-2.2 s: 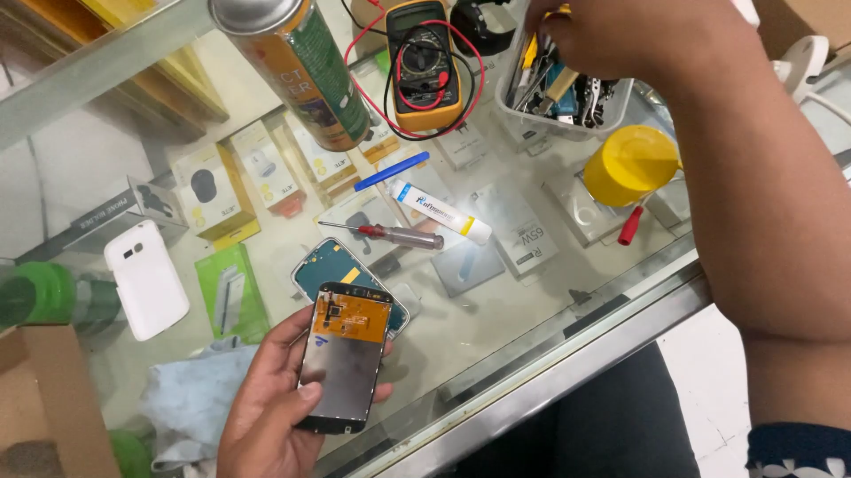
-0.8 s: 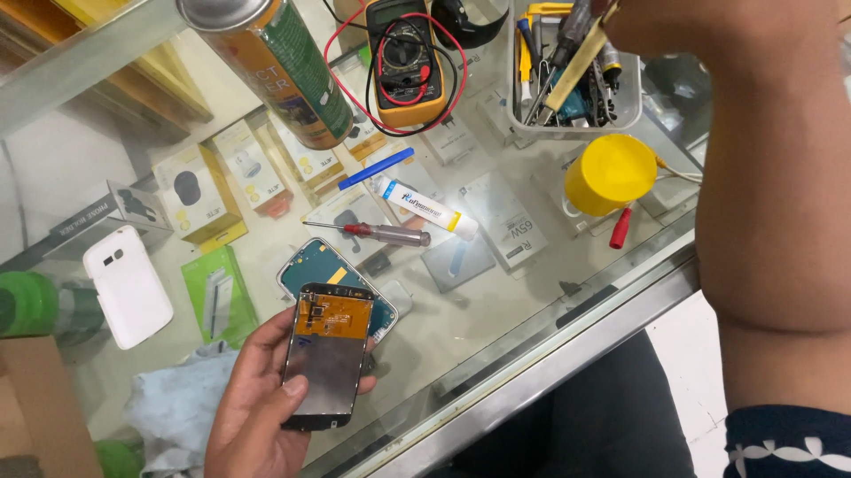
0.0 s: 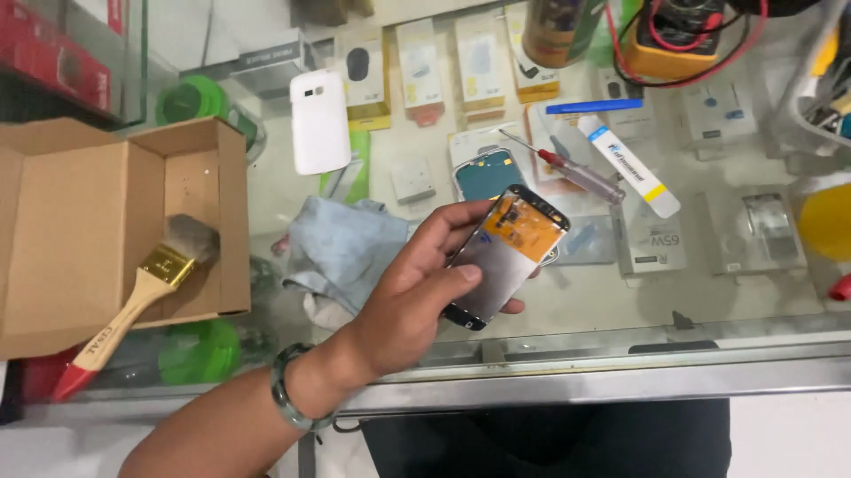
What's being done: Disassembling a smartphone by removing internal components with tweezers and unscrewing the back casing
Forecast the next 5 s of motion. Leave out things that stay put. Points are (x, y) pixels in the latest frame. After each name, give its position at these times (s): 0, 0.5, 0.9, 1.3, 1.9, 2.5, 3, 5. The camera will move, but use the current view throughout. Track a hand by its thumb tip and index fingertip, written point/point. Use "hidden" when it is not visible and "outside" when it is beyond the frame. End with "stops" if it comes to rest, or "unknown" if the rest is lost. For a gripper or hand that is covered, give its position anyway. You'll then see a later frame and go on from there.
smartphone display assembly with orange flex circuit: (505, 258) (482, 259) (487, 268) (488, 273) (494, 276) (495, 275) (497, 277) (497, 282)
curved metal tweezers: hidden hidden (596, 238) (605, 218) (588, 245) (584, 247) (581, 249) hidden
left hand: (475, 266)/(496, 210) (452, 273)/(478, 216) (459, 281)/(482, 219) (457, 286)/(484, 221) (460, 289)/(492, 228) (461, 287)/(496, 229) stops

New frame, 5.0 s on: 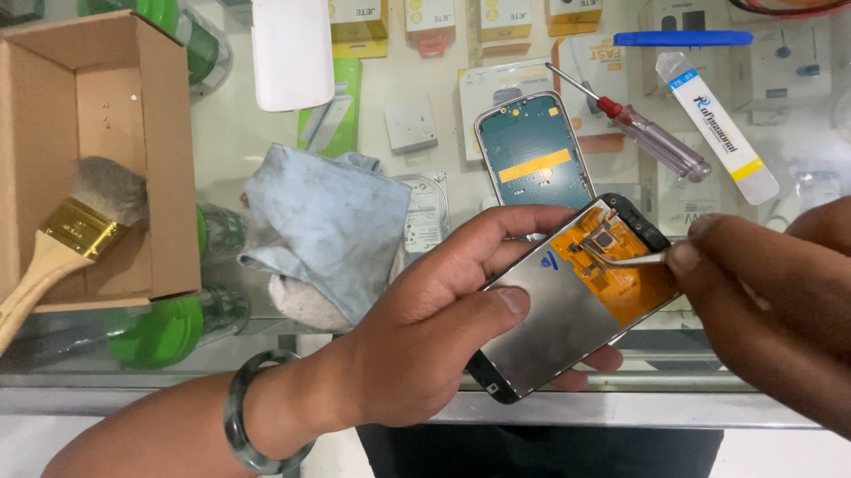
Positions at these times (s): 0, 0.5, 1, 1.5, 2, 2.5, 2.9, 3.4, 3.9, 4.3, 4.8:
smartphone display assembly with orange flex circuit: (574, 297) (578, 295) (579, 290) (571, 287) (568, 292) (575, 301) (576, 308) (573, 312) (568, 318) (553, 334) (545, 339)
curved metal tweezers: hidden (684, 246) (688, 236) (692, 224) (711, 235) (668, 247) (667, 247) (665, 243) (659, 246) (633, 265) (615, 280)
left hand: (525, 294)/(579, 225) (524, 303)/(573, 219) (527, 304)/(574, 217) (532, 309)/(563, 221) (530, 294)/(556, 247) (529, 292)/(564, 259) (527, 295)/(565, 266) (529, 297)/(564, 267) (517, 273)/(556, 270) (506, 257)/(555, 273) (514, 261)/(563, 282)

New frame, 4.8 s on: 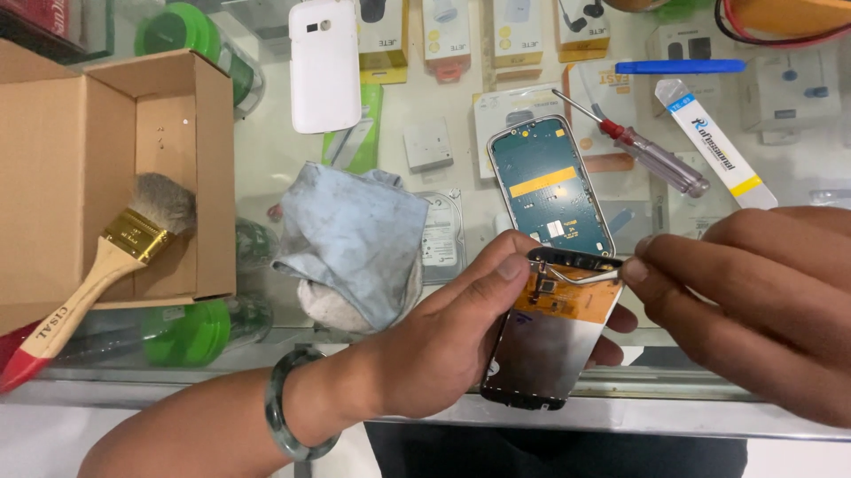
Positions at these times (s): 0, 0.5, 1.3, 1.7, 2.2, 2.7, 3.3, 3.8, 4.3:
left hand: (522, 255)/(568, 278) (526, 265)/(552, 281) (526, 266)/(561, 287) (525, 268)/(559, 294) (526, 267)/(561, 291) (515, 256)/(547, 282) (524, 267)/(558, 290) (527, 271)/(563, 291) (524, 269)/(562, 297)
right hand: (673, 306)/(629, 272) (672, 308)/(624, 273) (655, 305)/(628, 283) (660, 305)/(628, 287) (662, 302)/(628, 287) (653, 303)/(637, 289) (670, 324)/(623, 281) (664, 315)/(626, 282) (660, 316)/(619, 287)

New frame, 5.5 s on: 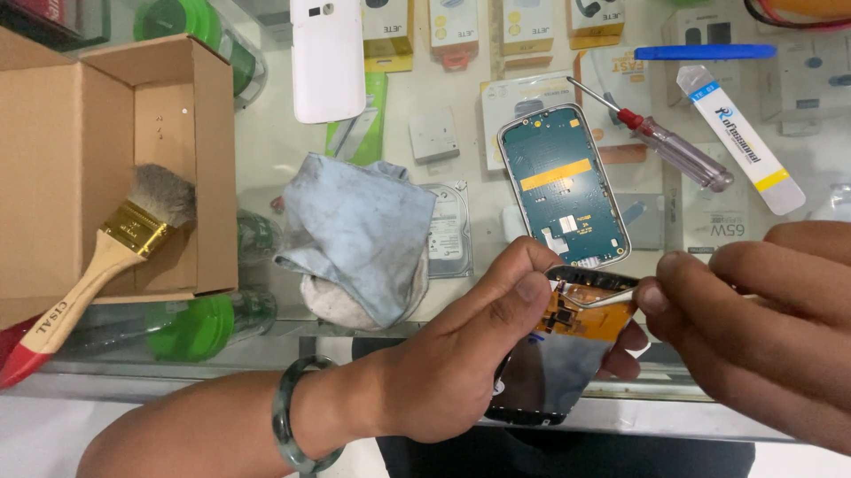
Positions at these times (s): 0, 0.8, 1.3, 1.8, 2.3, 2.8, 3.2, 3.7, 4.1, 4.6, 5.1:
smartphone display assembly with orange flex circuit: (560, 345) (567, 347) (566, 336) (562, 331) (564, 328) (560, 328) (556, 324) (560, 321) (562, 316) stops
curved metal tweezers: (630, 295) (649, 289) (644, 275) (635, 283) (635, 283) (629, 279) (624, 275) (627, 301) (625, 307) (627, 308) (635, 270)
left hand: (534, 274)/(568, 301) (535, 279)/(584, 304) (530, 262)/(591, 289) (530, 268)/(576, 292) (533, 273)/(572, 289) (531, 269)/(578, 285) (523, 257)/(559, 279) (522, 258)/(563, 277) (518, 257)/(565, 274) (523, 261)/(567, 276) (531, 263)/(578, 277)
right hand: (684, 315)/(645, 302) (674, 304)/(675, 272) (662, 280)/(672, 252) (677, 333)/(648, 280) (688, 334)/(653, 288) (684, 329)/(649, 281) (676, 309)/(649, 277) (690, 321)/(651, 303) (673, 340)/(644, 308) (666, 331)/(643, 298) (654, 279)/(655, 252)

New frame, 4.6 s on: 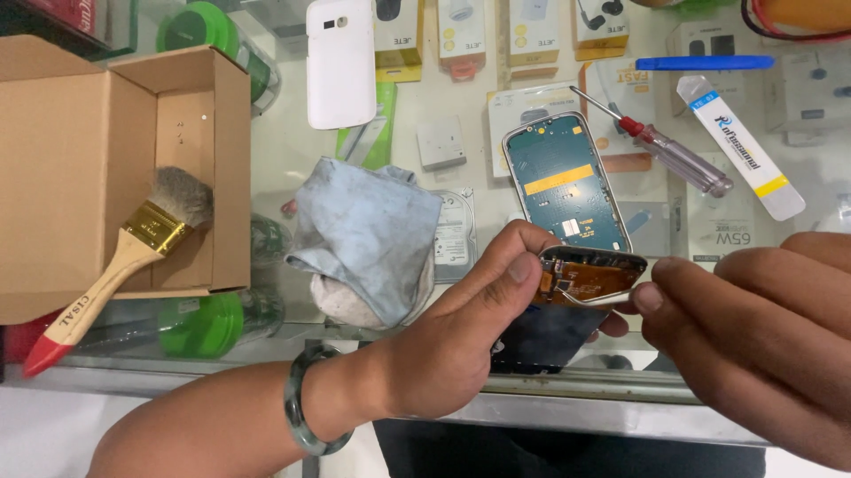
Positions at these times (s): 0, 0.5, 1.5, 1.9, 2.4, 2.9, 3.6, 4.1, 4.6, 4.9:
curved metal tweezers: (628, 303) (636, 267) (660, 291) (649, 283) (646, 284) (642, 284) (640, 278) (695, 250) (694, 248) (685, 250)
left hand: (526, 255)/(569, 272) (534, 257)/(580, 272) (546, 268)/(582, 277) (544, 272)/(574, 283) (545, 273)/(578, 286) (546, 275)/(574, 289) (547, 274)/(576, 281) (527, 257)/(565, 265) (535, 262)/(576, 248) (535, 264)/(581, 246)
right hand: (666, 325)/(643, 293) (654, 276)/(654, 248) (673, 314)/(671, 265) (674, 315)/(660, 281) (672, 314)/(656, 278) (672, 333)/(651, 288) (673, 323)/(652, 277) (713, 252)/(721, 229) (713, 244)/(721, 218) (703, 250)/(709, 230)

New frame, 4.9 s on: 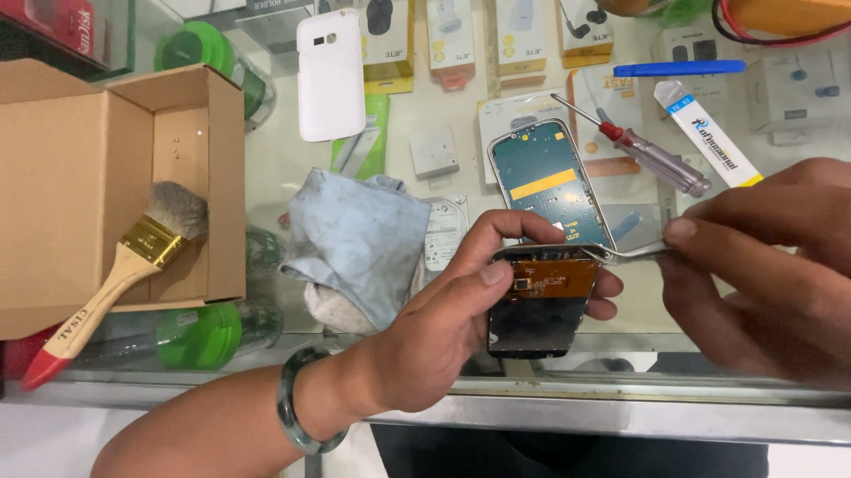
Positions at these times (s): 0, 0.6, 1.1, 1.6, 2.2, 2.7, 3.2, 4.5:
smartphone display assembly with orange flex circuit: (543, 299) (541, 301) (540, 304) (540, 301) (540, 300) (541, 300) (541, 302) (530, 336)
curved metal tweezers: (660, 248) (642, 256) (642, 257) (655, 259) (669, 264) (672, 269) (666, 267) (654, 283)
left hand: (511, 264)/(558, 247) (488, 249)/(559, 251) (490, 254)/(561, 257) (488, 251)/(561, 253) (482, 250)/(561, 253) (480, 253)/(560, 254) (483, 257)/(563, 254) (473, 254)/(558, 249)
right hand: (678, 247)/(681, 228) (665, 275)/(643, 226) (667, 273)/(647, 227) (662, 264)/(670, 236) (679, 259)/(683, 247) (693, 271)/(698, 259) (679, 257)/(681, 251) (660, 294)/(652, 267)

